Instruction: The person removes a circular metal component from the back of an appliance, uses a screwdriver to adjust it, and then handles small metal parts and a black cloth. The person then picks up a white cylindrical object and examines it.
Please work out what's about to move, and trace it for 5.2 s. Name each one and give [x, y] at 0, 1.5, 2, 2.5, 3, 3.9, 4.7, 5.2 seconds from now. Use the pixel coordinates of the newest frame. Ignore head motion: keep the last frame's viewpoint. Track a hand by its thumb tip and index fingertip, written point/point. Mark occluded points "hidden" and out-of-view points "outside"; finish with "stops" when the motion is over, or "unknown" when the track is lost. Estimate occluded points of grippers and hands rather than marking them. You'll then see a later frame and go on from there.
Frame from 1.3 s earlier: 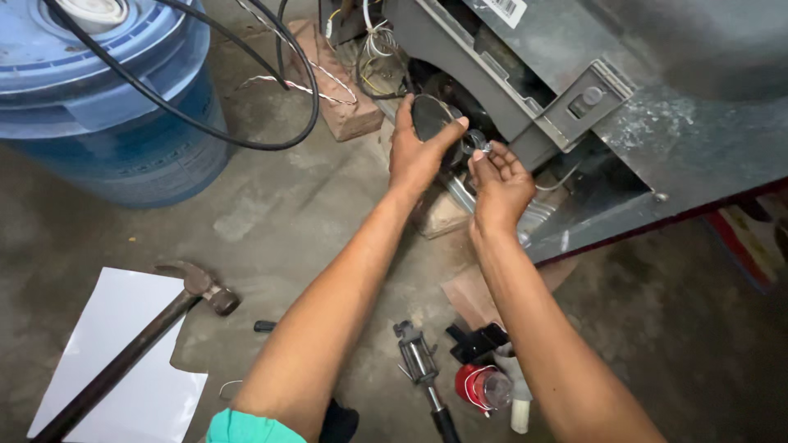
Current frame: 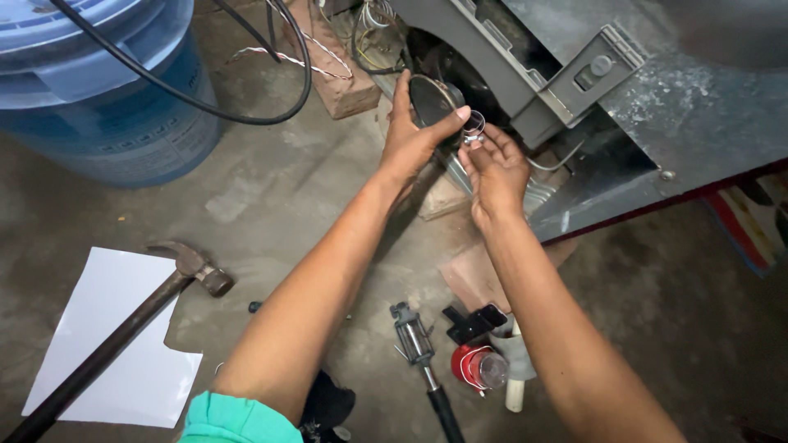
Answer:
small round speaker: [435, 103] [433, 107] [435, 108] [436, 107] [431, 103] [446, 110] [448, 123] [437, 122]
metal hose clamp: [473, 126] [468, 121] [485, 109] [473, 109] [468, 107] [481, 123] hidden hidden
left hand: [465, 115]/[406, 71] [463, 146]/[397, 75] [456, 116]/[405, 78] [460, 118]/[408, 81] [451, 118]/[394, 81] [458, 146]/[443, 87] [455, 155]/[438, 104] [422, 190]/[421, 172]
right hand: [474, 143]/[483, 127] [473, 133]/[478, 119] [478, 124]/[484, 115] [467, 126]/[479, 107] [465, 138]/[485, 115] [477, 143]/[493, 118] [468, 167]/[487, 134] [455, 196]/[470, 166]

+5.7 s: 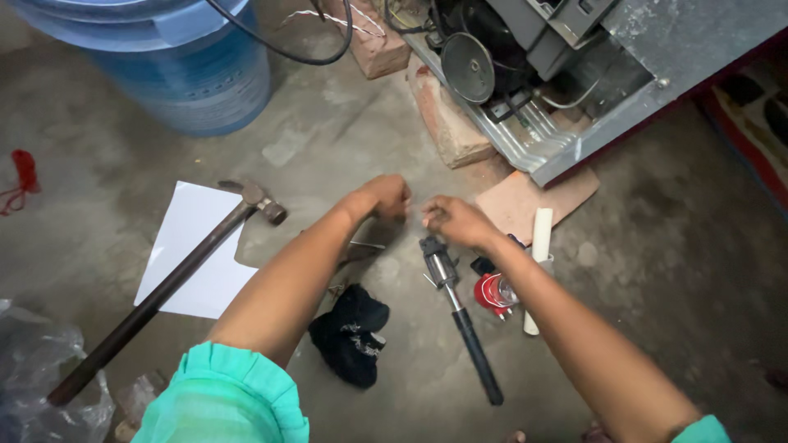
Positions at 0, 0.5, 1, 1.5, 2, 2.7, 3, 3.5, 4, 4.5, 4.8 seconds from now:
black-handled screwdriver: [359, 244] [365, 234] [421, 159] [434, 75] [438, 71] [446, 75] [438, 70] [443, 74] [448, 75] [458, 74] [457, 72]
left hand: [403, 217]/[399, 208] [359, 231]/[363, 226] [427, 166]/[431, 145] [430, 106]/[440, 87] [434, 106]/[448, 85] [449, 98]/[453, 86] [442, 89]/[443, 77] [450, 94]/[447, 78] [453, 92]/[450, 82] [458, 83]/[465, 87] [458, 88]/[458, 83]
right hand: [429, 226]/[425, 213] [387, 260]/[382, 247] [457, 140]/[449, 142] [501, 81]/[501, 46] [494, 78]/[488, 39] stops

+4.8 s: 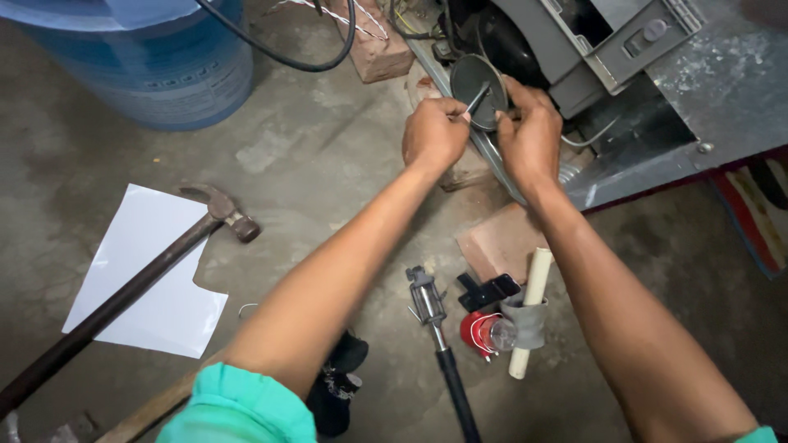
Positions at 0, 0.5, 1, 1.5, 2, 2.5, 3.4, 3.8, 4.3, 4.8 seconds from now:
small round speaker: [479, 91] [481, 93] [482, 96] [485, 91] [486, 95] [489, 90] [493, 91] [492, 93] [496, 96] [475, 92]
left hand: [463, 119]/[463, 112] [464, 111]/[463, 109] [471, 117]/[479, 118] [470, 126]/[467, 122] [467, 123]/[475, 120] [469, 117]/[473, 116] [474, 111]/[474, 109] [472, 121]/[473, 114] [462, 125]/[469, 105] [465, 127]/[467, 119]
right hand: [502, 116]/[505, 76] [506, 115]/[507, 77] [505, 112]/[506, 76] [504, 116]/[513, 90] [507, 111]/[508, 83] [510, 111]/[515, 82] [512, 117]/[514, 87] [511, 122]/[514, 88] [515, 118]/[516, 86] [490, 137]/[490, 107]

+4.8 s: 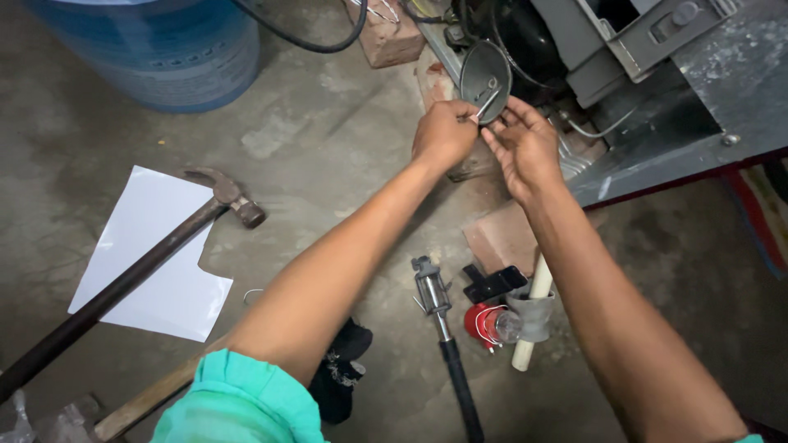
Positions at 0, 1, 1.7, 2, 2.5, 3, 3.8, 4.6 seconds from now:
small round speaker: [485, 81] [487, 101] [490, 131] [489, 142] [487, 152] [471, 177] [449, 184] [447, 172]
metal hose clamp: hidden hidden hidden [500, 112] [498, 113] [473, 124] [440, 126] [436, 98]
black-handled screwdriver: [480, 112] [473, 84] [466, 126] [464, 146] [452, 154] [415, 195] [388, 203] [412, 89]
left hand: [475, 117]/[477, 109] [467, 91]/[467, 87] [449, 128]/[444, 113] [456, 146]/[460, 158] [452, 163]/[443, 158] [438, 214]/[398, 216] [424, 223]/[362, 227] [460, 115]/[437, 61]
right hand: [500, 127]/[500, 97] [503, 111]/[496, 104] [506, 145]/[512, 119] [506, 160]/[515, 127] [513, 163]/[521, 134] [518, 188]/[514, 151] [499, 185]/[493, 148] [491, 167]/[483, 132]

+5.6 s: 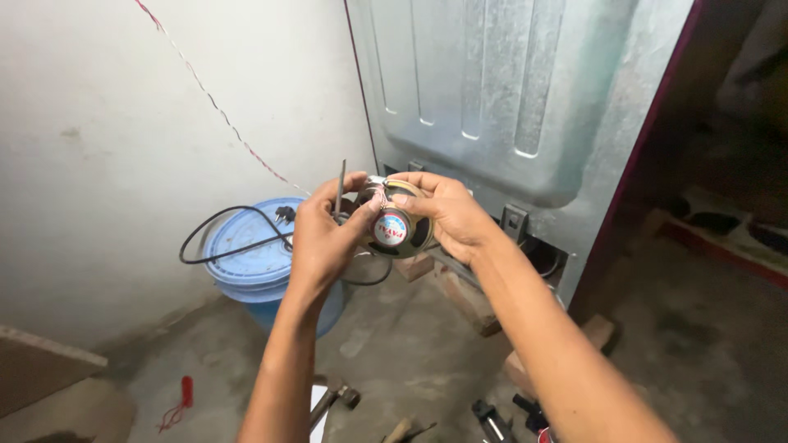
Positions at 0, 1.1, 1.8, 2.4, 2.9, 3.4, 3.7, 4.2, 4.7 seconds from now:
small round speaker: [394, 220] [381, 247] [384, 263] [386, 265] [390, 257] [390, 245] [396, 251] [394, 247] [386, 250]
metal hose clamp: [374, 188] [347, 221] [369, 231] [375, 236] [375, 230] [374, 234] [378, 235] [379, 243] [362, 236]
black-handled screwdriver: [339, 204] [323, 253] [337, 232] [340, 235] [338, 233] [343, 234] [346, 235] [357, 244] [332, 251]
left hand: [378, 202]/[366, 177] [355, 226]/[351, 206] [373, 247]/[370, 217] [375, 253]/[374, 231] [372, 246]/[368, 222] [373, 248]/[374, 230] [375, 250]/[372, 235] [379, 259]/[387, 230] [360, 238]/[368, 220]
right hand: [397, 197]/[387, 183] [389, 224]/[372, 216] [376, 244]/[375, 247] [385, 248]/[379, 240] [388, 230]/[385, 225] [392, 231]/[383, 217] [395, 227]/[388, 215] [392, 236]/[383, 220] [401, 223]/[382, 218]

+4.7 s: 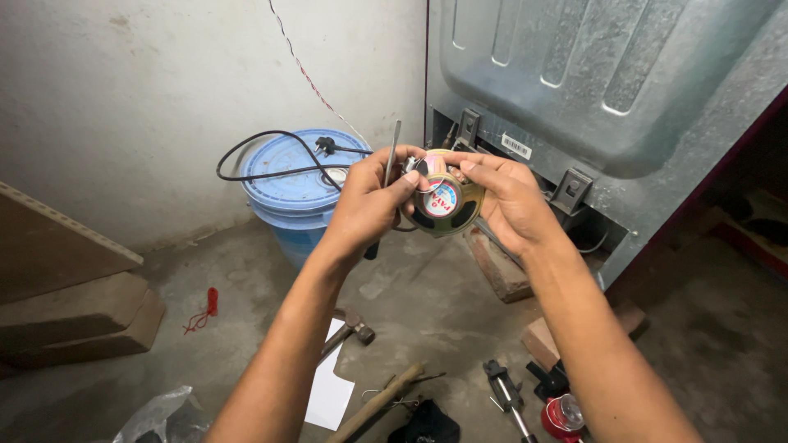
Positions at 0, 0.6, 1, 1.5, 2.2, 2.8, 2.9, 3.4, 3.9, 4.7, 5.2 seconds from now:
small round speaker: [442, 193] [450, 192] [452, 191] [449, 193] [456, 216] [425, 251] [429, 247] [429, 240] [435, 212] [413, 218] [432, 256]
metal hose clamp: [420, 174] [424, 187] [431, 200] [424, 198] [431, 225] [434, 207] [433, 214] [437, 205] [451, 190] [462, 216] hidden
black-handled screwdriver: [385, 185] [387, 198] [391, 199] [387, 201] [406, 209] [411, 196] [410, 199] [404, 199] [390, 216] [370, 241] [394, 277]
left hand: [418, 175]/[429, 157] [419, 183]/[431, 175] [425, 197]/[436, 190] [419, 193]/[429, 181] [425, 225]/[425, 217] [430, 207]/[423, 198] [432, 210]/[419, 200] [424, 206]/[420, 203] [425, 192]/[397, 168] [383, 193]/[392, 209] [407, 231]/[411, 246]
right hand: [466, 166]/[443, 158] [475, 165]/[456, 158] [481, 166]/[463, 158] [477, 172]/[461, 160] [480, 198]/[469, 189] [458, 194]/[427, 206] [456, 194]/[430, 207] [459, 194]/[436, 206] [456, 187]/[440, 185] [468, 198]/[459, 196] [453, 229]/[433, 241]

